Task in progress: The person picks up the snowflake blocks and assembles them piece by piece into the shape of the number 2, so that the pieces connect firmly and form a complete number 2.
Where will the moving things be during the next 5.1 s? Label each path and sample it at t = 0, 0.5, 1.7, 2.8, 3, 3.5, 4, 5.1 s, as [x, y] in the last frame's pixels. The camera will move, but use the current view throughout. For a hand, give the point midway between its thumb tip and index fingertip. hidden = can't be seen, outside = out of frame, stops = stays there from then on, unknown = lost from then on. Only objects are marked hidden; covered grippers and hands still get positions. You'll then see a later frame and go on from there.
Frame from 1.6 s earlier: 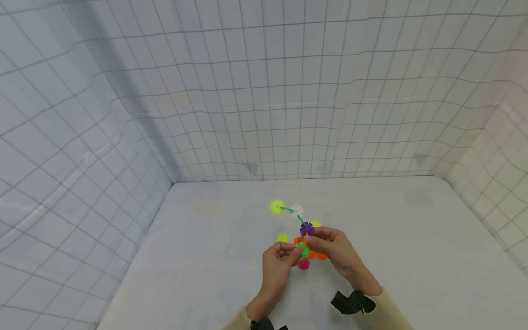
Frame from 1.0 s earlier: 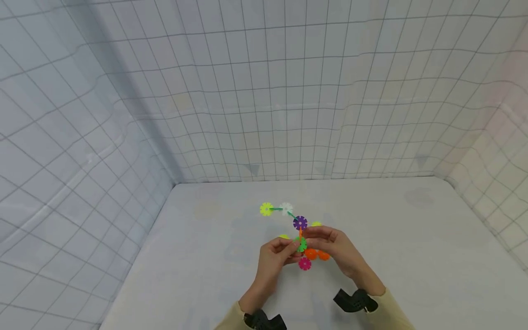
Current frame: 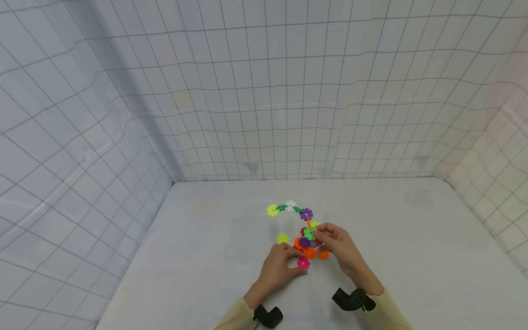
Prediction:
curved chain of multicolored snowflake blocks: [306, 214] [307, 214] [306, 215] [300, 216] [301, 218] [301, 219] [300, 218] [295, 214]
pink snowflake block: [304, 263] [305, 264] [296, 265] [300, 247] [300, 247] [301, 248] [302, 248] [301, 243]
left hand: [297, 263] [298, 263] [286, 263] [290, 248] stops

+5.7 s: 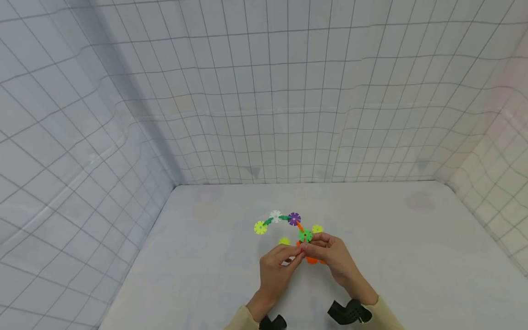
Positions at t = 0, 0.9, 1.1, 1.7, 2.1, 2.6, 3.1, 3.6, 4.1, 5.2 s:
curved chain of multicolored snowflake blocks: [294, 219] [304, 212] [304, 212] [303, 212] [304, 212] [302, 212] [302, 211] [304, 209] stops
pink snowflake block: [303, 247] hidden hidden hidden [312, 238] [315, 238] [316, 239] [316, 237] [314, 236] [312, 240]
yellow snowflake block: [285, 242] [285, 242] [285, 243] [290, 247] [286, 252] [285, 253] [283, 253] [282, 253] [296, 243] [305, 248]
left hand: [295, 251] [276, 245] [277, 244] [281, 247] [283, 252] [282, 253] [280, 254] [279, 254] [288, 244] [296, 251]
right hand: [296, 243] [303, 237] [303, 236] [303, 236] [305, 232] [308, 231] [309, 231] [311, 231] [310, 231] [307, 234]

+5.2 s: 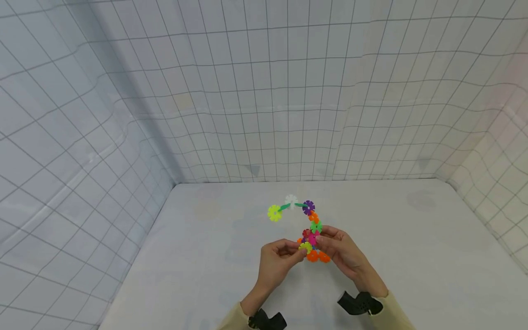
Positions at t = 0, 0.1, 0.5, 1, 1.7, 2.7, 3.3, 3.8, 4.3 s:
curved chain of multicolored snowflake blocks: [309, 207] [308, 208] [303, 211] [300, 214] [299, 214] [302, 211] [303, 211] [299, 213] [297, 214]

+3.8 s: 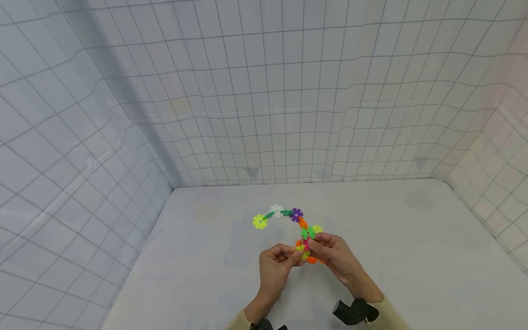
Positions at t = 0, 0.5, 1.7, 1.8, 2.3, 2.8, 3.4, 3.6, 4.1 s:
curved chain of multicolored snowflake blocks: [296, 214] [295, 216] [312, 204] [308, 205] [302, 208] [298, 211] stops
pink snowflake block: [307, 245] [308, 241] [322, 234] [318, 236] [312, 239] [309, 240] [310, 239] [310, 238] [314, 235]
yellow snowflake block: [302, 252] [306, 251] [312, 255] [311, 254] [308, 250] [305, 251] [307, 249] [309, 248] [315, 246]
left hand: [292, 251] [294, 250] [300, 258] [300, 256] [298, 254] [296, 251] [298, 251] [300, 252] [306, 257]
right hand: [297, 240] [299, 238] [315, 229] [313, 230] [306, 237] [302, 240] [302, 235] [303, 235] [305, 229]

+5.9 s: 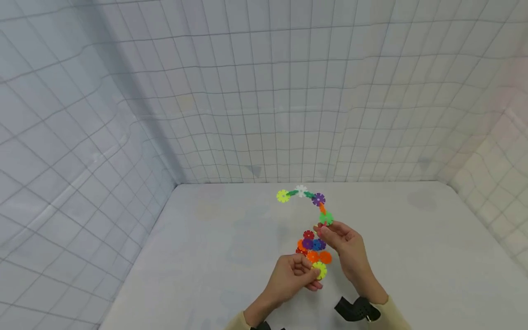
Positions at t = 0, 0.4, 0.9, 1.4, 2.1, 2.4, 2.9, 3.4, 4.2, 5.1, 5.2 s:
curved chain of multicolored snowflake blocks: [318, 199] [300, 209] [304, 207] [299, 210] [294, 208] [291, 208] [291, 206] [296, 202] stops
pink snowflake block: [324, 226] [315, 236] [312, 238] [307, 239] [302, 236] [301, 233] [309, 231] [316, 229] stops
yellow snowflake block: [319, 270] [308, 246] [305, 246] [300, 247] [299, 243] [299, 242] [304, 239] [308, 237] [311, 235] stops
left hand: [307, 265] [299, 250] [296, 249] [293, 250] [292, 243] stops
right hand: [312, 227] [306, 231] [303, 233] [299, 237] [295, 239] [295, 243] [300, 237] [304, 235] [309, 233] stops

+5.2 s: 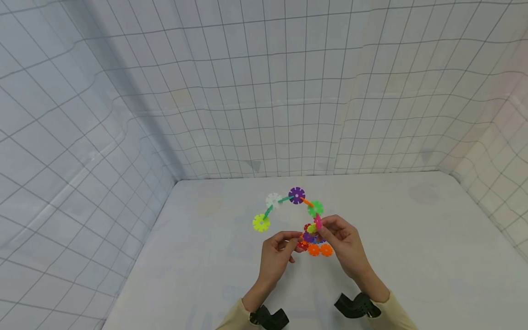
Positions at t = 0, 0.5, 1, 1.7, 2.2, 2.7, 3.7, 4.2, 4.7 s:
curved chain of multicolored snowflake blocks: [296, 195] [297, 194] [293, 196] [296, 193] [297, 193] [298, 196] [293, 198] [284, 209] [293, 210]
pink snowflake block: [318, 222] [318, 220] [318, 217] [319, 216] [320, 218] [323, 216] [311, 220] [299, 232] [305, 234]
yellow snowflake block: [312, 228] [312, 229] [315, 229] [315, 228] [315, 230] [321, 229] [309, 232] [296, 240] [301, 243]
right hand: [310, 226] [310, 226] [310, 228] [311, 228] [310, 228] [313, 227] [304, 230] [294, 235] [294, 236]

